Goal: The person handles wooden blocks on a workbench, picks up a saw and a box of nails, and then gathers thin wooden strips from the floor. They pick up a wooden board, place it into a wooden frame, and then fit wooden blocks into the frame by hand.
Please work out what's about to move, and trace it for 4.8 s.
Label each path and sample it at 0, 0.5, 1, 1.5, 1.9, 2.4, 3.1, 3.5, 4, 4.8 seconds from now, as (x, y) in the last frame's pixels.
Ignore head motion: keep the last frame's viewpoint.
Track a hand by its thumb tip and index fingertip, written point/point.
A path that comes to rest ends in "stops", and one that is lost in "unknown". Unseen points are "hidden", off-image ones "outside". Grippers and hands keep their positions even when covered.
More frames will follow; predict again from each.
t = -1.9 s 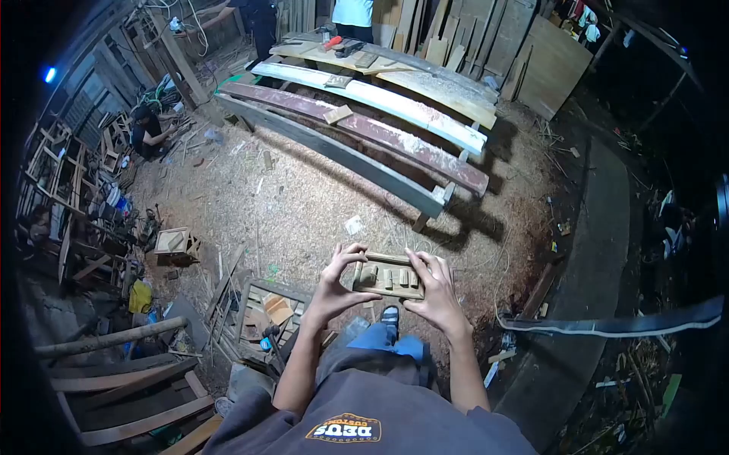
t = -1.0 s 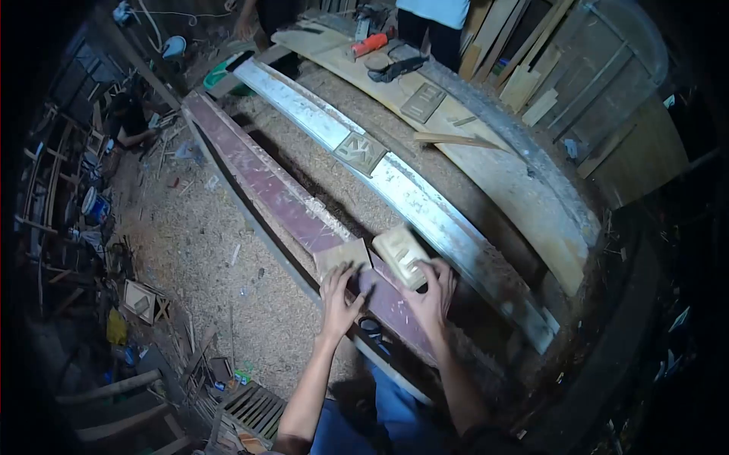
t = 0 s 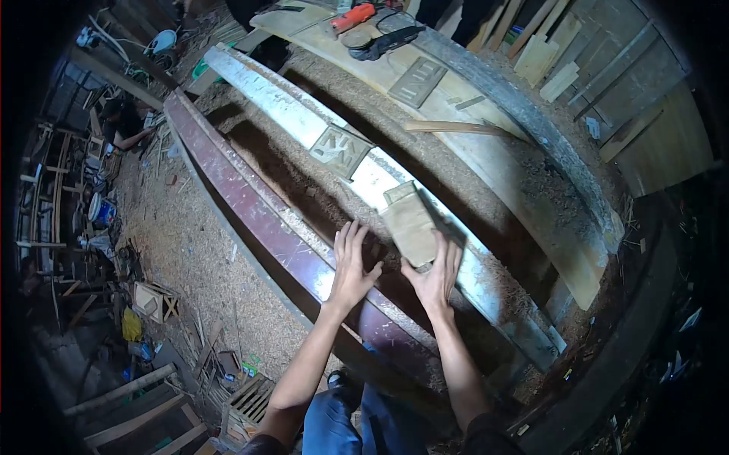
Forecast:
framed wooden plaque with raised blocks: (402, 196) (411, 208) (378, 187) stops
small plain wooden board: (412, 230) (455, 232) (414, 206) stops
hand saw: hidden hidden hidden hidden hidden hidden (272, 447) (272, 447) (272, 447) outside
left hand: (379, 265)/(365, 224) (429, 245)/(413, 213) (375, 224)/(376, 193) (364, 252)/(353, 231) (303, 304)/(293, 289) (234, 428)/(220, 419) outside outside outside outside
right hand: (408, 259)/(435, 229) (440, 253)/(461, 238) (399, 234)/(420, 213) (371, 255)/(384, 227) (332, 302)/(338, 278) (247, 430)/(233, 417) outside outside outside outside

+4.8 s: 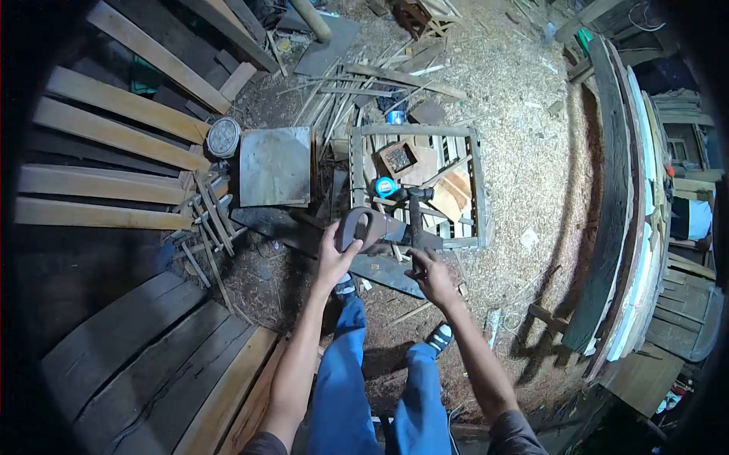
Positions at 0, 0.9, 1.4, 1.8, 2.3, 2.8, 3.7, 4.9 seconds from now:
hand saw: (385, 230) (400, 231) (409, 211) (442, 204) (458, 190) (474, 208) (680, 197) outside
dark-handled hammer: (416, 222) (435, 206) (510, 194) (533, 184) (533, 184) (533, 184) hidden hidden
small wooden box of nails: (398, 158) (398, 158) (398, 158) (398, 158) (398, 156) (434, 206) (672, 265) outside
left hand: (357, 241)/(341, 220) (380, 233)/(368, 214) (398, 240)/(376, 229) (447, 250)/(429, 245) (414, 182)/(388, 153) (462, 227)/(429, 191) (682, 312)/(709, 274) unknown
right hand: (405, 274)/(409, 249) (435, 237)/(445, 234) (475, 228)/(481, 220) (471, 231)/(469, 218) (450, 217)/(465, 199) (489, 250)/(499, 230) (694, 321)/(703, 284) unknown

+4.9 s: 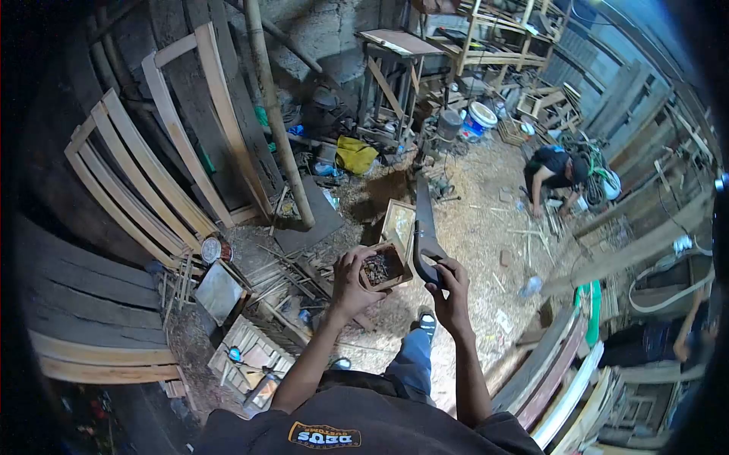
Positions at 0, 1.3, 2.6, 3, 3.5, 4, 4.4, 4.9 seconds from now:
hand saw: (426, 233) (501, 77) (517, 59) (523, 55) (527, 56) (519, 50) (515, 50) (512, 49)
small wooden box of nails: (382, 267) (489, 90) (509, 64) (512, 57) (515, 56) (506, 53) (505, 52) (498, 48)
left hand: (387, 291)/(374, 252) (497, 97)/(487, 79) (515, 68)/(508, 58) (517, 61)/(511, 53) (519, 60)/(514, 52) (510, 57)/(505, 50) (509, 56)/(504, 48) (502, 52)/(497, 45)
right hand: (426, 286)/(435, 266) (508, 96)/(510, 88) (522, 69)/(522, 65) (527, 65)/(528, 62) (530, 64)/(530, 62) (525, 58)/(524, 55) (522, 58)/(521, 55) (520, 57)/(519, 53)

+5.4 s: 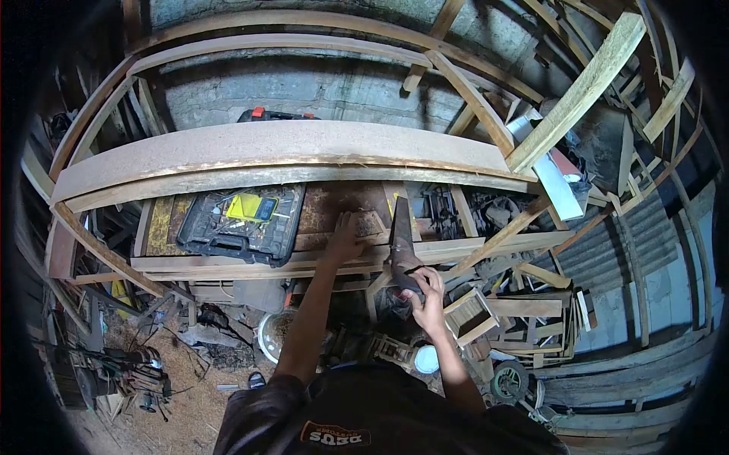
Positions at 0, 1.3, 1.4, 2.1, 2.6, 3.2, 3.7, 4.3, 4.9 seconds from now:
hand saw: (402, 245) (393, 218) (393, 218) (393, 218) (393, 218) hidden hidden hidden hidden
left hand: (368, 244)/(360, 213) (280, 323)/(277, 311) (250, 333)/(245, 321) (169, 388)/(168, 379) (184, 437)/(185, 430) outside unknown
right hand: (406, 292)/(413, 277) (318, 308)/(316, 292) (307, 320)/(305, 304) (205, 417)/(209, 406) outside/(213, 454) outside unknown

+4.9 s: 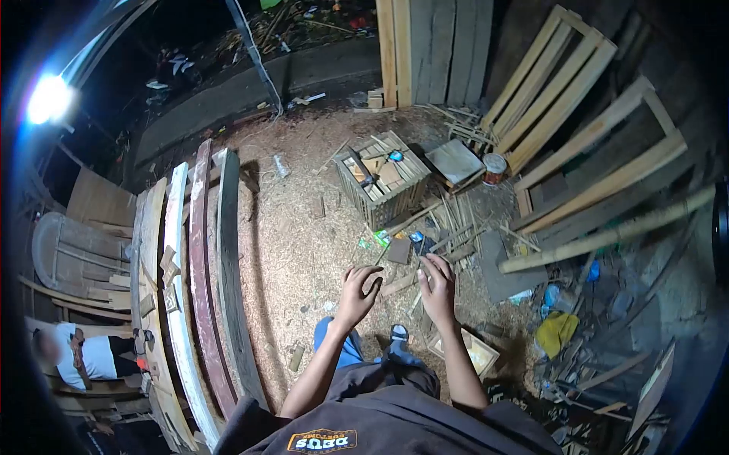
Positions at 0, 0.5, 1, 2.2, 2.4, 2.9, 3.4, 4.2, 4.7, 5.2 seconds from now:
bunch of thin wooden strips: (382, 171) (382, 171) (382, 171) (382, 171) (382, 171) (382, 171) (382, 171) (396, 160) (412, 156) (399, 160)
left hand: (380, 282)/(380, 269) (298, 178)/(300, 172) (334, 106)/(338, 103) (359, 79)/(364, 82) (358, 80)/(362, 82) (365, 101)/(367, 105) (371, 157)/(383, 160) (395, 138)/(399, 139) (403, 132)/(405, 134) (393, 130)/(398, 134)
right hand: (421, 273)/(423, 259) (338, 173)/(342, 165) (361, 119)/(370, 113) (335, 95)/(340, 98) (334, 95)/(337, 100) (349, 106)/(350, 113) (354, 153)/(352, 163) (356, 157)/(355, 166) (385, 143)/(386, 150) (389, 134)/(390, 143)

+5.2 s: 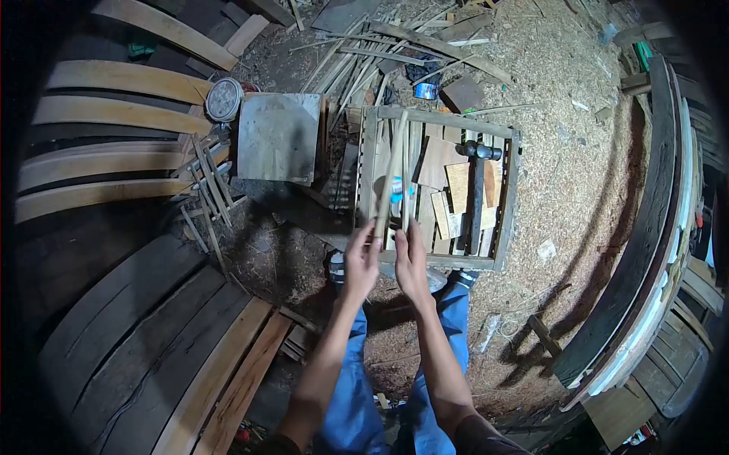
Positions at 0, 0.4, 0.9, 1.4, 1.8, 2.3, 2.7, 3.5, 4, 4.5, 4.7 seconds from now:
bunch of thin wooden strips: (395, 180) (435, 184) (224, 254) (134, 275) (134, 192) (105, 87) (106, 49) outside hidden outside outside
left hand: (376, 239)/(373, 220) (402, 264)/(398, 242) (246, 309)/(241, 293) (153, 301)/(155, 291) (133, 243)/(135, 229) (78, 159)/(88, 147) (60, 123)/(74, 113) (76, 72)/(91, 65) unknown
right hand: (401, 233)/(411, 213) (434, 243)/(438, 239) (264, 308)/(259, 281) (166, 312)/(152, 288) (153, 248)/(147, 224) (104, 146)/(109, 118) (97, 98)/(105, 73) (129, 26)/(142, 1) outside outside (205, 5)/outside

